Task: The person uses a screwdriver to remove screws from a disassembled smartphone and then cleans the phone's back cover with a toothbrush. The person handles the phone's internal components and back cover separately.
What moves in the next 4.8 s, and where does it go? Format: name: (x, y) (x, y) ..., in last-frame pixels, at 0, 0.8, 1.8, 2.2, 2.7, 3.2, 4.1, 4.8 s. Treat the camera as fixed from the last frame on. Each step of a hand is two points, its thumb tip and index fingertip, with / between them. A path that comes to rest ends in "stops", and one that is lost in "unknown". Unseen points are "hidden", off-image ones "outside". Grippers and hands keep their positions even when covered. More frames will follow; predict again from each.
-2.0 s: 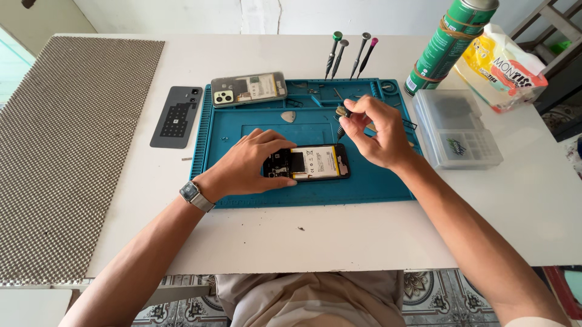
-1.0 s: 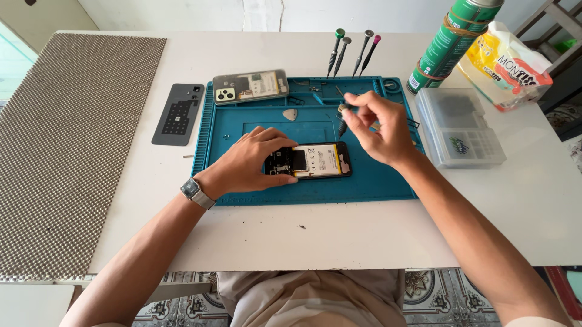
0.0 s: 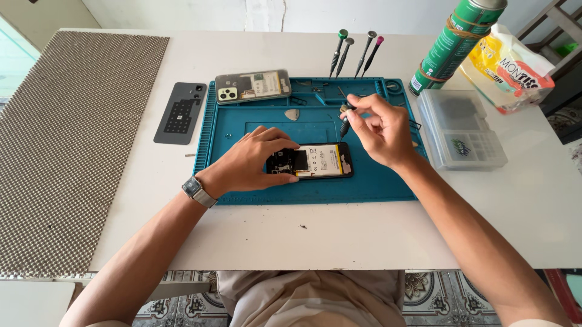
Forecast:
dark grey precision screwdriver: (347, 120) (349, 119) (341, 115) (339, 116) (339, 117) (333, 128) (332, 153) (332, 152)
left hand: (294, 182)/(295, 149) (295, 182)/(296, 150) (220, 137)/(230, 134) (231, 141)/(233, 138) (229, 139)/(230, 137) (279, 139)/(279, 141) (297, 152)/(298, 163) (297, 150)/(298, 164)
right hand: (350, 115)/(351, 107) (354, 112)/(357, 108) (338, 126)/(341, 94) (336, 128)/(338, 95) (336, 130)/(338, 96) (331, 137)/(348, 111) (329, 163)/(356, 141) (329, 162)/(352, 142)

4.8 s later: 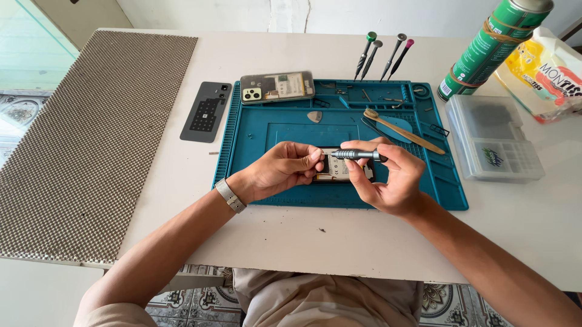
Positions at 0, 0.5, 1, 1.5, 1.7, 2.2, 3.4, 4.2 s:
dark grey precision screwdriver: (355, 154) (383, 120) (381, 124) (379, 126) (375, 129) (389, 145) (387, 118) (379, 118)
left hand: (317, 151)/(318, 165) (319, 158)/(320, 147) (321, 179)/(324, 143) (320, 181)/(322, 151) (319, 181)/(321, 152) (319, 181)/(322, 152) (357, 191)/(366, 156) (354, 184)/(357, 153)
right hand: (351, 164)/(376, 144) (376, 130)/(396, 100) (375, 138)/(384, 105) (375, 133)/(382, 117) (372, 131)/(376, 125) (371, 128)/(385, 148) (372, 126)/(381, 100) (368, 127)/(384, 100)

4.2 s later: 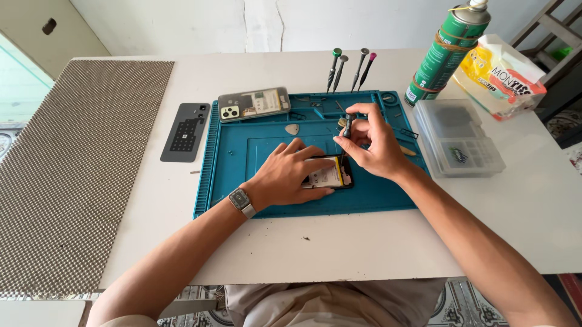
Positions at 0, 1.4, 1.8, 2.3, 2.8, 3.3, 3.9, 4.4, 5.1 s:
dark grey precision screwdriver: (347, 130) (345, 133) (345, 137) (347, 148) (345, 142) stops
right hand: (339, 139)/(350, 113) (336, 142)/(348, 114) (336, 146)/(345, 130) (345, 135)/(355, 141) (342, 149)/(345, 134) (336, 148)/(350, 128) (340, 151)/(348, 134) (344, 147)/(357, 133) (348, 143)/(355, 131)

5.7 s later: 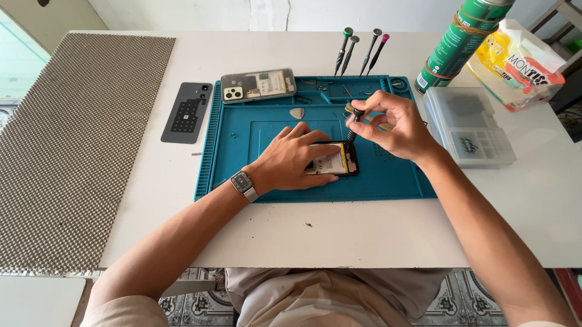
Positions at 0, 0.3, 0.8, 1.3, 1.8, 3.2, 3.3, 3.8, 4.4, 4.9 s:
dark grey precision screwdriver: (354, 128) (353, 129) (353, 129) (351, 129) (350, 123) (347, 123) (347, 123) (347, 123) (345, 118) (346, 130)
left hand: (335, 182)/(335, 152) (334, 181)/(336, 150) (332, 179)/(342, 149) (280, 131)/(276, 126) (223, 136)/(226, 136) (231, 131)/(232, 133) (232, 131)/(234, 132) (234, 130)/(232, 129) (284, 136)/(286, 136) (317, 147)/(320, 152)
right hand: (355, 127)/(361, 121) (353, 131)/(363, 122) (351, 129)/(363, 123) (349, 128)/(352, 112) (345, 136)/(346, 105) (345, 140)/(343, 105) (345, 140)/(343, 105) (345, 140)/(343, 104) (340, 132)/(348, 95) (338, 142)/(358, 108)

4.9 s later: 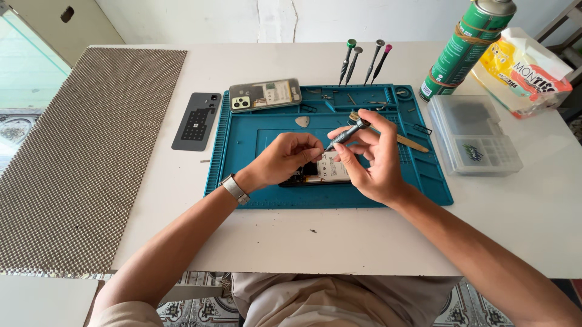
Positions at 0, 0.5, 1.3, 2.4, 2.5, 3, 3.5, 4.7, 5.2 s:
dark grey precision screwdriver: (346, 135) (349, 134) (351, 130) (357, 125) (355, 125) (357, 125) (355, 126) (356, 116) (354, 118)
opened smartphone with exposed battery: (320, 167) (320, 167) (320, 167) (320, 167) (320, 167) (320, 167) (320, 167) (309, 157) (308, 157)
left hand: (319, 153)/(322, 157) (319, 153)/(322, 157) (319, 155)/(324, 159) (318, 145)/(323, 159) (320, 149)/(323, 158) (320, 149)/(323, 159) (321, 149)/(324, 160) (317, 176)/(319, 147) (317, 177)/(320, 148)
right hand: (339, 147)/(358, 114) (343, 145)/(367, 111) (344, 142)/(369, 105) (349, 136)/(373, 98) (349, 136)/(372, 98) (349, 136)/(374, 98) (348, 137)/(373, 99) (350, 125)/(361, 94) (348, 130)/(357, 97)

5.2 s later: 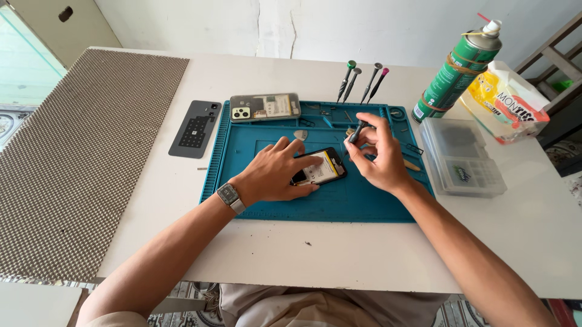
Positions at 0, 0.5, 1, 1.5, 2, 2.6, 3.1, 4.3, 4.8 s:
dark grey precision screwdriver: (355, 135) (351, 140) (348, 140) (350, 142) (351, 143) (351, 143) (349, 143) (335, 151) (339, 148)
left hand: (315, 190)/(319, 162) (315, 190)/(320, 162) (315, 190)/(318, 162) (315, 190)/(319, 161) (283, 149)/(291, 140) (231, 153)/(231, 148) (258, 150)/(261, 147) (306, 172)/(304, 171) (310, 175)/(312, 169)
right hand: (348, 146)/(358, 116) (348, 144)/(350, 123) (348, 147)/(351, 126) (345, 146)/(351, 131) (347, 149)/(354, 129) (344, 151)/(351, 126) (342, 152)/(351, 125) (333, 157)/(343, 135) (339, 151)/(351, 130)

